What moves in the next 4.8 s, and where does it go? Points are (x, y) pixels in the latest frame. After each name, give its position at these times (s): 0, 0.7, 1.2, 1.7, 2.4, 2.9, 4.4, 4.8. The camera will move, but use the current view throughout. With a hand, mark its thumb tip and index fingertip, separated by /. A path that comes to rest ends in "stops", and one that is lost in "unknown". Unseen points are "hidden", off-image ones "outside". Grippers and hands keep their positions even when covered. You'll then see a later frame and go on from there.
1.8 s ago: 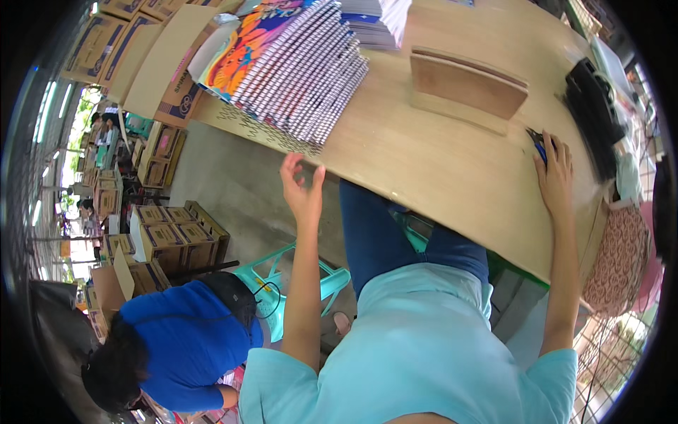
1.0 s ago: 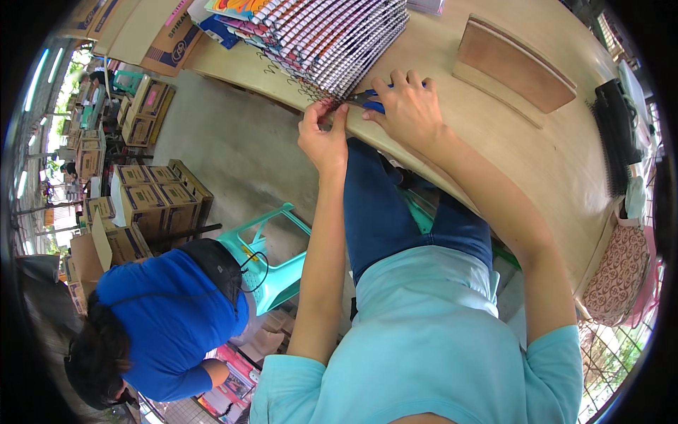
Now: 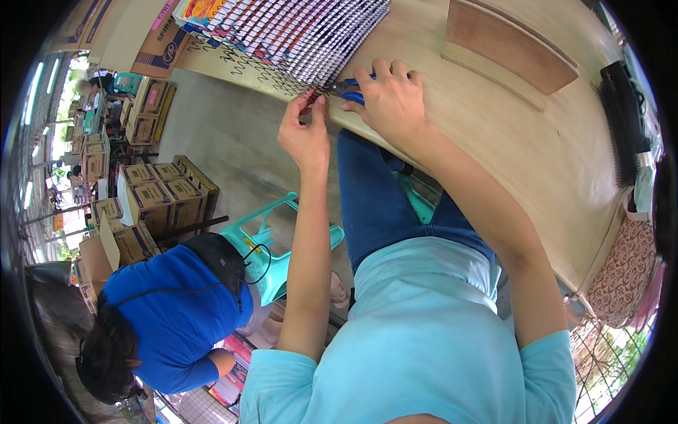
blue-handled cutting pliers: (347, 90) (348, 89) (346, 83) (342, 89) (340, 88) (336, 86) (330, 68) (326, 70)
bunch of black spiral wire clippings: (310, 102) (307, 103) (304, 101) (308, 104) (292, 105) (291, 104) (275, 97) (273, 98)
left hand: (322, 96)/(310, 91) (317, 96)/(312, 92) (314, 91)/(310, 89) (307, 98)/(308, 93) (302, 90)/(298, 87) (300, 90)/(297, 87) (282, 83)/(279, 77) (283, 78)/(279, 77)
right hand: (348, 104)/(364, 79) (348, 102)/(365, 77) (349, 94)/(367, 75) (342, 103)/(356, 79) (344, 104)/(356, 81) (342, 101)/(355, 80) (330, 85)/(347, 59) (326, 84)/(344, 58)

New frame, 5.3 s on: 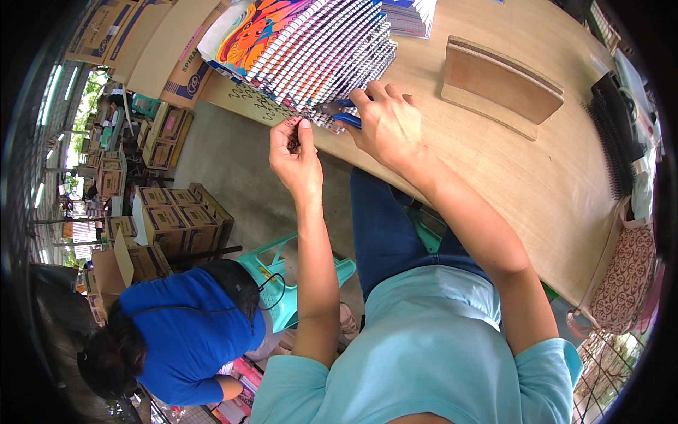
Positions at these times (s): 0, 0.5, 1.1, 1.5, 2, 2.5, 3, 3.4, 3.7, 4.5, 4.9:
blue-handled cutting pliers: (342, 112) (341, 115) (347, 110) (356, 110) (388, 114) (381, 121) (357, 118) (336, 118) (329, 116) (340, 101) (325, 101)
bunch of black spiral wire clippings: (295, 137) (294, 137) (297, 132) (306, 135) (199, 58) hidden hidden hidden hidden hidden hidden
left hand: (303, 120)/(299, 119) (302, 119)/(299, 116) (306, 112)/(306, 115) (291, 124)/(304, 120) (188, 53)/(193, 52) (234, 64)/(230, 61) (245, 130)/(239, 123) (290, 118)/(284, 116) (296, 117)/(287, 115) (291, 115)/(286, 112) (289, 108)/(285, 106)
right hand: (346, 125)/(357, 99) (343, 129)/(356, 109) (358, 124)/(364, 107) (353, 123)/(368, 98) (382, 126)/(394, 107) (369, 136)/(383, 110) (351, 134)/(366, 107) (331, 128)/(344, 100) (328, 129)/(341, 102) (336, 117)/(354, 94) (325, 117)/(343, 92)

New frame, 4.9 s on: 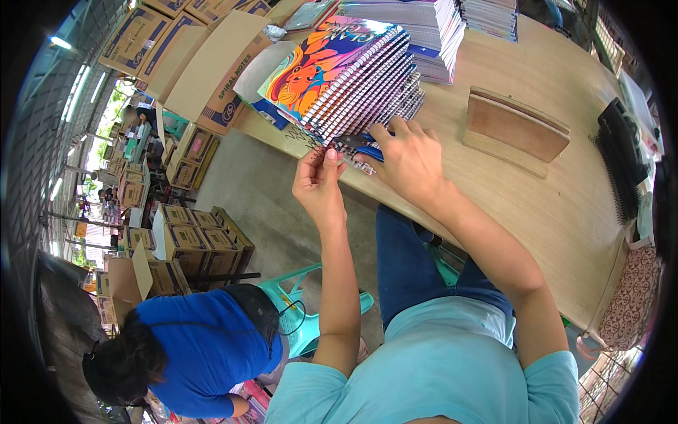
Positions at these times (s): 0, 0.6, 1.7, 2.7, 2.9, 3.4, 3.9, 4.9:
blue-handled cutting pliers: (362, 145) (355, 149) (350, 137) (350, 128) (351, 129) (342, 125) (402, 141) (356, 160)
bunch of black spiral wire clippings: (320, 161) (314, 164) (309, 148) (298, 142) (297, 142) (290, 140) hidden hidden
left hand: (330, 149)/(325, 146) (319, 156)/(312, 149) (318, 142)/(311, 137) (308, 135)/(302, 131) (307, 137)/(301, 132) (299, 138)/(289, 126) (236, 70)/(229, 73) (340, 94)/(348, 55)
right hand: (362, 160)/(378, 138) (354, 166)/(370, 144) (355, 154)/(367, 130) (351, 140)/(368, 116) (355, 145)/(371, 123) (345, 143)/(362, 117) (379, 156)/(398, 137) (340, 159)/(342, 157)

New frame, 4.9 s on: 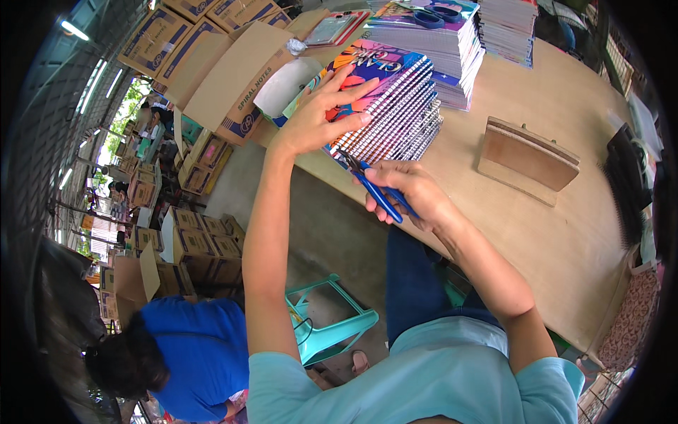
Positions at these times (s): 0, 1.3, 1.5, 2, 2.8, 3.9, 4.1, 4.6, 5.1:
blue-handled cutting pliers: (377, 189) (384, 185) (379, 182) (379, 186) (381, 200) (388, 192) (394, 199) (387, 194) (397, 195)
right hand: (362, 187)/(363, 184) (377, 182)/(375, 179) (374, 191)/(384, 167) (374, 198)/(383, 172) (373, 199)/(374, 189) (386, 202)/(396, 177) (386, 203)/(387, 190) (386, 205)/(388, 192) (394, 209)/(404, 181)

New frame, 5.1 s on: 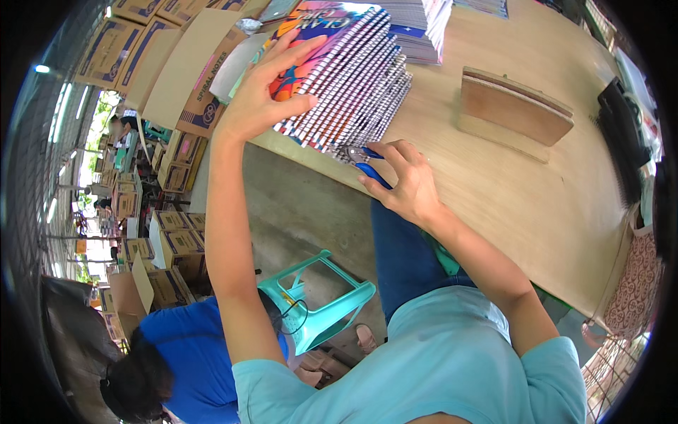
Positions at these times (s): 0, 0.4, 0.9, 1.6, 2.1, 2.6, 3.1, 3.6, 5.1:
blue-handled cutting pliers: (368, 162) (383, 167) (372, 161) (374, 167) (361, 163) (360, 166) (365, 169) (373, 170) (377, 162)
left hand: (312, 102)/(320, 44) (353, 118)/(360, 27) (336, 122)/(352, 25) (353, 106)/outside (285, 71)/(292, 44) (293, 64)/(291, 41) (290, 66)/(292, 42) (294, 61)/(293, 40) (296, 64)/(296, 42)
right hand: (366, 179)/(373, 146) (380, 181)/(389, 151) (369, 178)/(376, 145) (365, 164)/(363, 157) (361, 171)/(361, 168) (361, 174)/(364, 174) (368, 177)/(370, 167) (371, 187)/(377, 156) (380, 171)/(380, 162)

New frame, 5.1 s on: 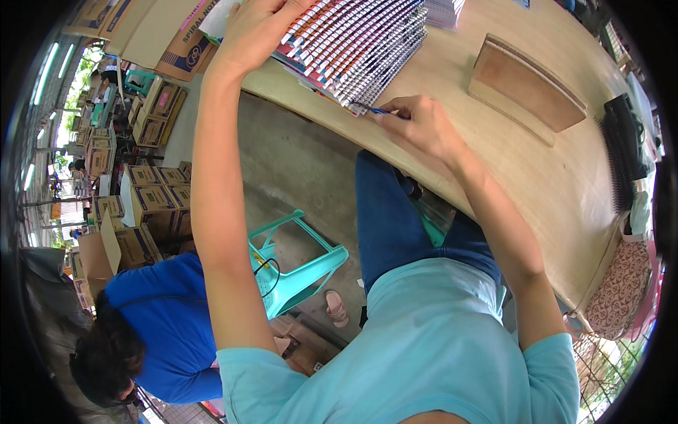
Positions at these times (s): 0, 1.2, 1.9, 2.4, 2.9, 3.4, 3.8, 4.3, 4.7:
blue-handled cutting pliers: (379, 111) (386, 105) (383, 112) (385, 123) (391, 125) (393, 123) (409, 109) (501, 153) (501, 153)
stack of spiral notebooks with colorful orange cover: (344, 42) (344, 42) (344, 42) (344, 42) (344, 42) (344, 42) (344, 51) (348, 29) (364, 35)
left hand: outside outside outside outside outside outside outside (270, 46)/(302, 42) (318, 106)/(336, 85)
right hand: (382, 121)/(382, 112) (395, 114)/(398, 109) (389, 118)/(397, 109) (385, 127)/(394, 115) (394, 133)/(397, 113) (397, 133)/(398, 113) (388, 111)/(407, 115) (437, 107)/(438, 86) (433, 19)/(402, 34)

